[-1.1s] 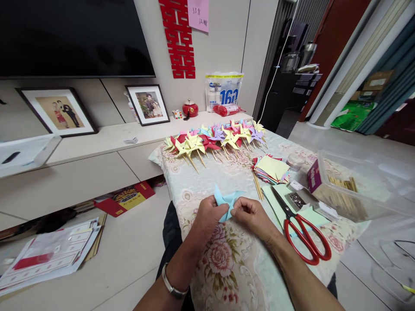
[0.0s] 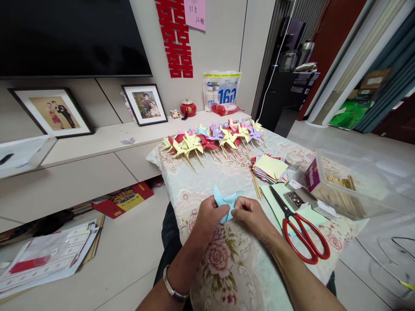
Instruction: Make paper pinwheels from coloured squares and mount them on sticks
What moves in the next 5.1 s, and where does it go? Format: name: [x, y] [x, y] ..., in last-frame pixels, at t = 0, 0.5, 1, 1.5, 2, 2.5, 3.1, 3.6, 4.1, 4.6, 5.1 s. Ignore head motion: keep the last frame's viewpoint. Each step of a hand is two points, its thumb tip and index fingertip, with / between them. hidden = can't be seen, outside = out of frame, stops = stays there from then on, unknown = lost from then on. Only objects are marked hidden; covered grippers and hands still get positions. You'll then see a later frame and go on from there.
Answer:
light blue paper pinwheel: [226, 204] [226, 204] [225, 205] [228, 213] [231, 215] [232, 211] [233, 205] [232, 204] [220, 202] stops
left hand: [231, 207]/[228, 208] [231, 208]/[227, 209] [224, 207]/[221, 208] [224, 216]/[222, 216] [225, 217]/[224, 216] [231, 204]/[228, 203] [239, 207]/[237, 201] [233, 207]/[231, 207] [220, 201]/[220, 199] [219, 201]/[219, 199] [224, 206]/[221, 205]
right hand: [233, 212]/[240, 215] [233, 213]/[239, 215] [244, 194]/[244, 197] [230, 218]/[230, 184] [234, 218]/[229, 187] [236, 213]/[233, 187] [237, 205]/[238, 184] [234, 206]/[233, 189] [236, 206]/[232, 201] [231, 211]/[223, 208] [229, 211]/[228, 213]

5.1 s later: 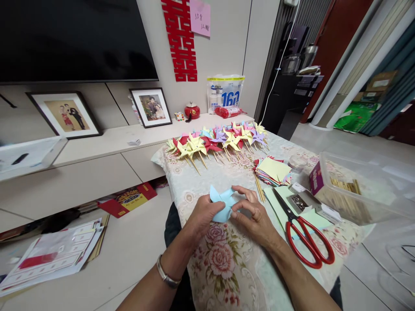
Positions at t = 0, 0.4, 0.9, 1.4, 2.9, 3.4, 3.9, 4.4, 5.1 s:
light blue paper pinwheel: [222, 203] [226, 206] [226, 206] [227, 207] [227, 208] [231, 206] [236, 204] [237, 203] [249, 186]
left hand: [227, 207]/[224, 206] [229, 208]/[228, 208] [231, 209]/[228, 209] [231, 209]/[227, 211] [230, 211]/[227, 212] [234, 208]/[233, 208] [241, 206]/[239, 203] [239, 203]/[235, 206] [252, 186]/[249, 188]
right hand: [232, 212]/[231, 214] [235, 211]/[235, 215] [236, 212]/[235, 216] [236, 211]/[236, 215] [237, 210]/[238, 212] [239, 202]/[241, 185] [241, 206]/[246, 182] [251, 200]/[249, 191] [308, 202]/[300, 201]

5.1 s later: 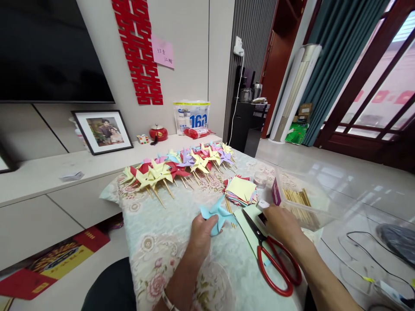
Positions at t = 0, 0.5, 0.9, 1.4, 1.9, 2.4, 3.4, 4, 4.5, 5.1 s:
light blue paper pinwheel: [218, 214] [213, 215] [215, 216] [216, 215] [212, 214] [208, 214] [215, 216] stops
small metal thumbtack: hidden hidden hidden hidden [235, 225] [221, 220] stops
left hand: [220, 215]/[219, 216] [216, 215]/[214, 218] [216, 216]/[215, 221] [217, 216]/[217, 220] [214, 215]/[213, 219] [211, 215]/[210, 219] [222, 220]/[221, 221] [221, 220]/[219, 225] stops
right hand: [273, 219]/[267, 219] [273, 219]/[267, 222] [271, 217]/[267, 223] [271, 213]/[270, 219] [240, 221]/[241, 225] [221, 217]/[222, 223] [222, 217]/[221, 224] [222, 218]/[222, 223] [224, 217]/[224, 224] [224, 217]/[226, 225]

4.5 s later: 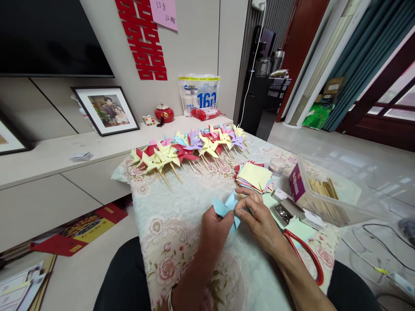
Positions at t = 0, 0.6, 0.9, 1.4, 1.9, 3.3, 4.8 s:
right hand: [237, 208]/[237, 215] [237, 208]/[239, 217] [237, 208]/[239, 218] [236, 209]/[237, 216] [235, 209]/[236, 215] [236, 209]/[237, 190] [238, 210]/[238, 194]

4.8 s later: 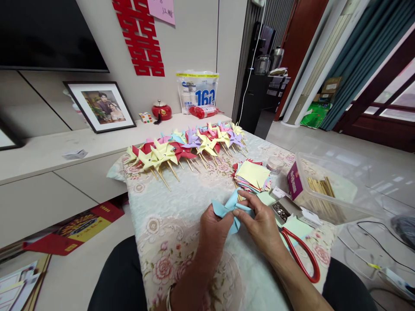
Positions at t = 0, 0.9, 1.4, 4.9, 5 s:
left hand: [236, 211]/[231, 209] [237, 213]/[234, 208] [238, 211]/[236, 206] [230, 208]/[228, 207] [226, 204]/[225, 202]

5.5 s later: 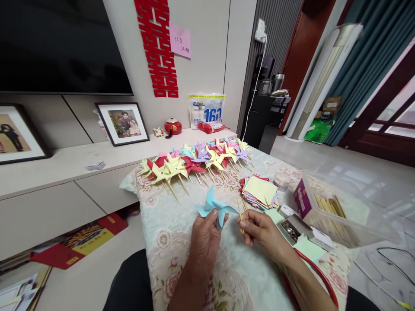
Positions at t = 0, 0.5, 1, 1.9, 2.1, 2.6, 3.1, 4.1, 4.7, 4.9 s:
light blue paper pinwheel: [216, 207] [230, 215] [241, 224] [237, 250] [237, 255] [236, 260] [255, 236] [259, 233] stops
thin wooden stick: [241, 217] [228, 242] [231, 234] [236, 221] [235, 226] [229, 227] [236, 219] [245, 226] [244, 229] [244, 230]
left hand: [219, 209]/[214, 207] [232, 216]/[228, 214] [244, 230]/[243, 226] [216, 212]/[228, 217] [225, 212]/[225, 211] [232, 217]/[228, 217] [238, 220]/[236, 220] [245, 226]/[245, 228] [242, 229]/[245, 231] [242, 230]/[246, 232]
right hand: [238, 220]/[242, 230] [239, 236]/[237, 223] [242, 227]/[243, 226] [239, 253]/[241, 251] [238, 256]/[240, 253] [235, 261]/[240, 259] [249, 228]/[246, 235] [250, 227]/[247, 232] [251, 228]/[249, 225] [252, 232]/[247, 231]

